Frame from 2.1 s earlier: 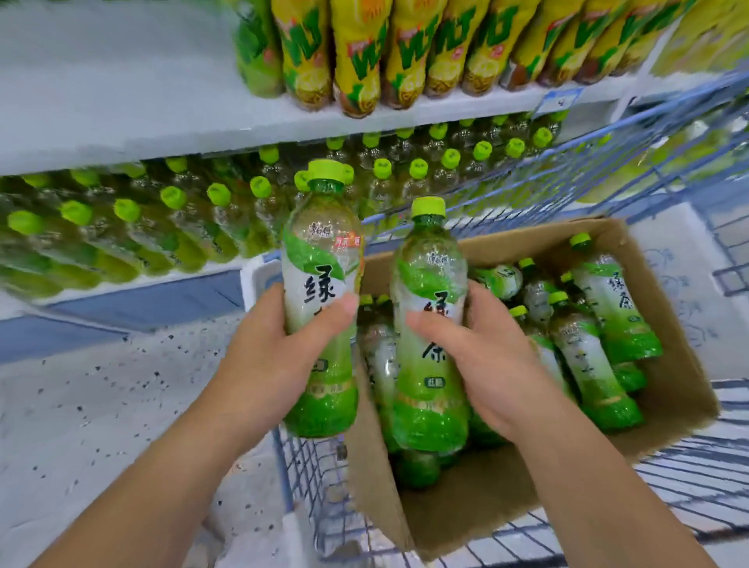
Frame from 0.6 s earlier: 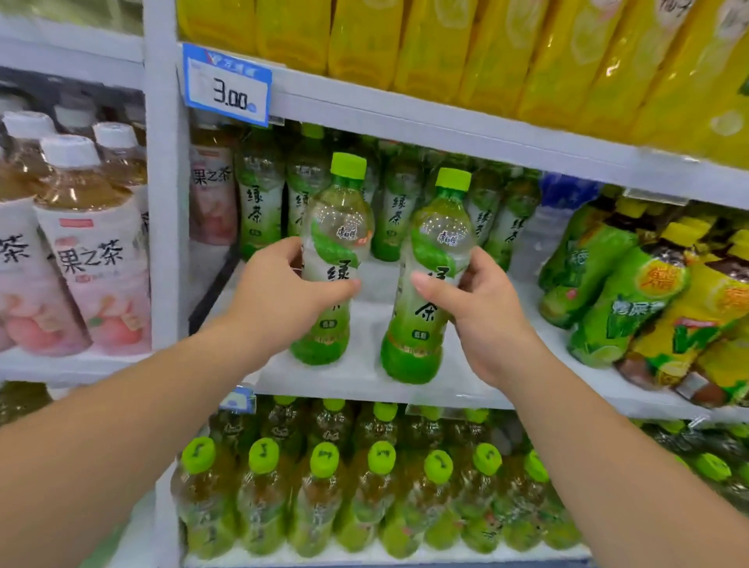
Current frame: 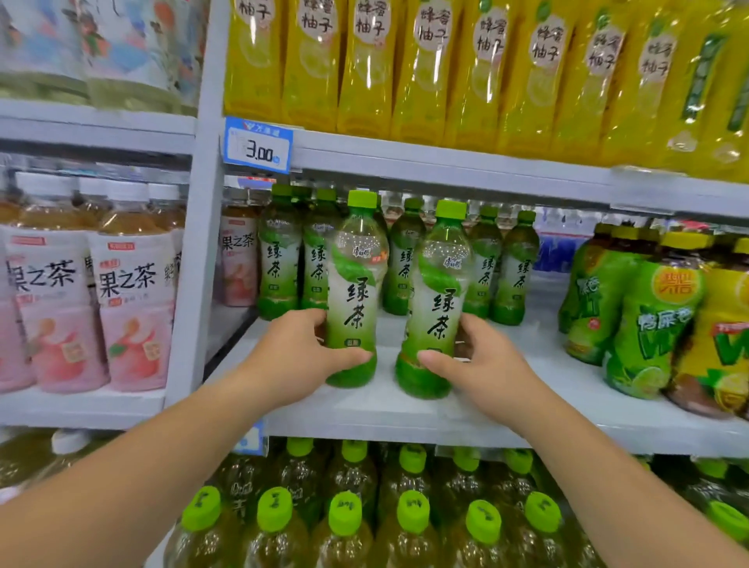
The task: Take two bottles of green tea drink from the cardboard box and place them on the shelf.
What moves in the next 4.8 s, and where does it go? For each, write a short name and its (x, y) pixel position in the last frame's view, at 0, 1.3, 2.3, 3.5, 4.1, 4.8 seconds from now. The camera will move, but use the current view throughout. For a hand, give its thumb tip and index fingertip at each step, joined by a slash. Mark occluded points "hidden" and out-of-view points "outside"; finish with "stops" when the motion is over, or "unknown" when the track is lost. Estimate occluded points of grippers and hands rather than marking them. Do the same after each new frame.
green tea bottle: (355, 290) (368, 259) (366, 255) (369, 273) stops
green tea bottle: (435, 301) (412, 267) (406, 262) (407, 277) stops
left hand: (369, 350)/(353, 330) (371, 304)/(351, 315) (365, 305)/(339, 321) (396, 338)/(388, 334) unknown
right hand: (416, 351)/(428, 319) (401, 310)/(409, 297) (400, 304)/(410, 303) (441, 337)/(441, 341) unknown

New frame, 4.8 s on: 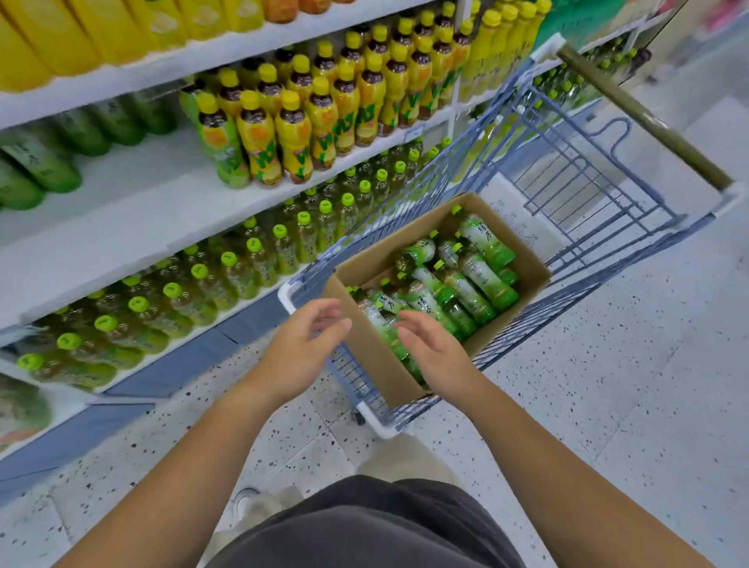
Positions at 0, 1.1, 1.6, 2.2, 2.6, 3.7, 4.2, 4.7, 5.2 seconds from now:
green tea bottle: (417, 254) (425, 248) (411, 266) (402, 276) (402, 278) (252, 299) (77, 307) (55, 255) (48, 227)
green tea bottle: (428, 307) (428, 303) (430, 304) (448, 293) (439, 280) (308, 277) (138, 281) (108, 233) (113, 208)
left hand: (350, 312)/(348, 296) (426, 240)/(400, 256) (413, 284)/(398, 272) (416, 278)/(405, 281) (412, 286)/(408, 285) (268, 307)/(260, 294) (111, 310)/(102, 300) (90, 253)/(80, 247) (81, 219)/(63, 210)
right hand: (402, 329)/(399, 311) (433, 318)/(444, 318) (429, 326)/(446, 322) (450, 299)/(462, 294) (436, 305)/(426, 305) (297, 304)/(306, 285) (146, 298)/(155, 282) (113, 241)/(118, 229) (106, 208)/(110, 192)

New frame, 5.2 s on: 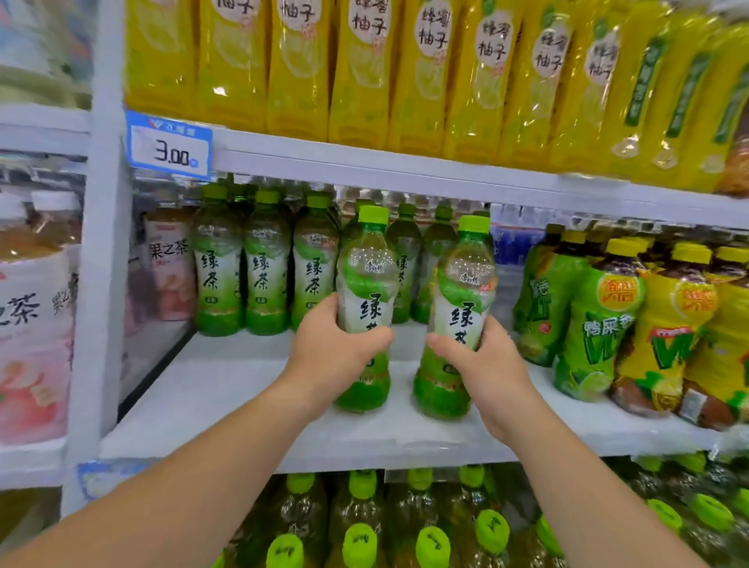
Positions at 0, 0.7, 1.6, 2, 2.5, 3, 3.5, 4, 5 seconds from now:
green tea bottle: (366, 308) (374, 308) (407, 274) (408, 271) (405, 269) (404, 269) (409, 282) stops
green tea bottle: (458, 319) (455, 312) (451, 280) (447, 278) (443, 275) (442, 275) (448, 287) stops
left hand: (388, 333)/(378, 313) (400, 374)/(366, 329) (420, 317)/(387, 301) (417, 314)/(392, 319) (412, 314)/(388, 323) (407, 311)/(387, 318) (409, 323)/(391, 323) (411, 347)/(408, 374) unknown
right hand: (425, 332)/(444, 312) (431, 374)/(453, 334) (435, 321)/(452, 304) (430, 321)/(443, 306) (430, 315)/(440, 308) (431, 314)/(438, 312) (445, 318)/(445, 321) (476, 355)/(472, 363) unknown

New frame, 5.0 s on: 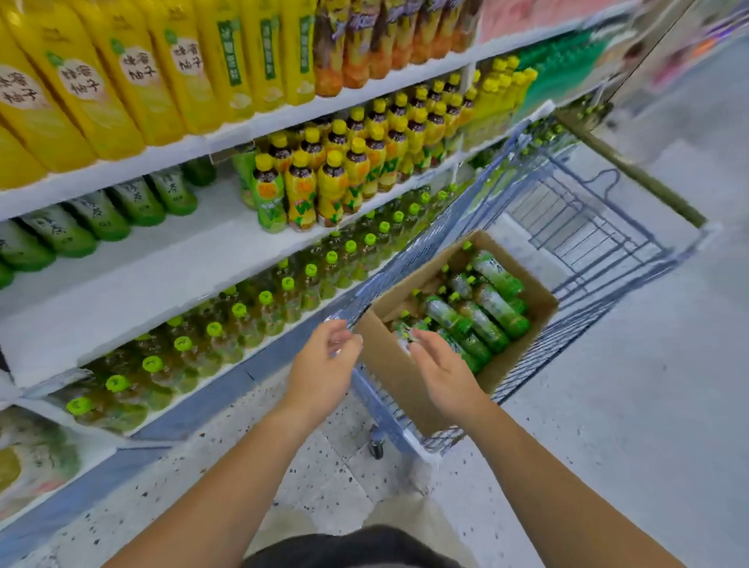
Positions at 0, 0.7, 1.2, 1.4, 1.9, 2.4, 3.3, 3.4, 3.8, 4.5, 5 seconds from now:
green tea bottle: (442, 313) (442, 313) (445, 309) (440, 314) (440, 319) (449, 318) (414, 320) (401, 316) (296, 309) (149, 284) (154, 240)
green tea bottle: (500, 307) (500, 307) (500, 307) (496, 304) (494, 308) (494, 309) (484, 289) (475, 285) (381, 285) (211, 257) (212, 219)
left hand: (362, 329)/(354, 316) (458, 313)/(439, 318) (458, 304)/(456, 317) (453, 302)/(443, 319) (452, 307)/(441, 316) (460, 309)/(452, 314) (440, 311)/(427, 304) (431, 307)/(410, 302) (324, 308)/(284, 293) (165, 297)/(138, 279) (176, 257)/(149, 243)
right hand: (415, 341)/(413, 329) (504, 309)/(497, 304) (508, 306)/(514, 311) (502, 314)/(510, 315) (486, 325)/(497, 323) (488, 325)/(489, 318) (476, 306)/(474, 298) (464, 302)/(463, 293) (366, 305)/(372, 288) (212, 282)/(221, 263) (206, 242)/(218, 220)

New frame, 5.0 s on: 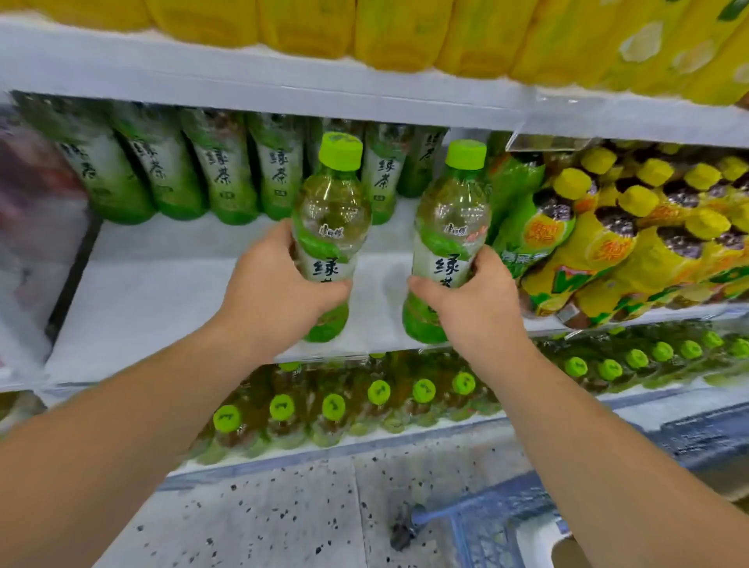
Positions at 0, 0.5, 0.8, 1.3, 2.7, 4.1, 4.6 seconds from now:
green tea bottle: (328, 240) (345, 225) (350, 216) (348, 202) (218, 208) (67, 193) (67, 193)
green tea bottle: (446, 244) (448, 237) (442, 217) (436, 176) (422, 180) stops
left hand: (351, 281)/(327, 242) (357, 292)/(340, 249) (351, 286)/(339, 248) (346, 273)/(332, 237) (241, 278)/(225, 254) (113, 264)/(95, 250) outside/(30, 331)
right hand: (406, 276)/(439, 249) (404, 297)/(435, 266) (410, 276)/(426, 257) (424, 233)/(435, 209) (235, 264)/(235, 231) (160, 239)/(171, 232) (160, 343)/(188, 325)

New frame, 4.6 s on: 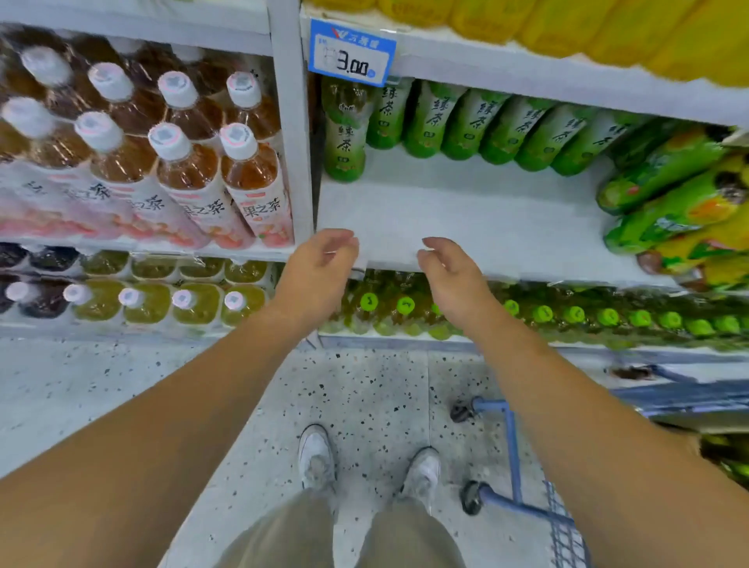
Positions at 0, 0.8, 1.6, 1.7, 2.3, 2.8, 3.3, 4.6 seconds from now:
green tea bottle: hidden outside outside outside outside outside (743, 525) outside
left hand: (353, 240)/(351, 233) (657, 566)/(598, 480) outside outside outside outside outside/(736, 523) outside
right hand: (423, 253)/(423, 242) outside/(737, 533) outside outside outside outside outside outside

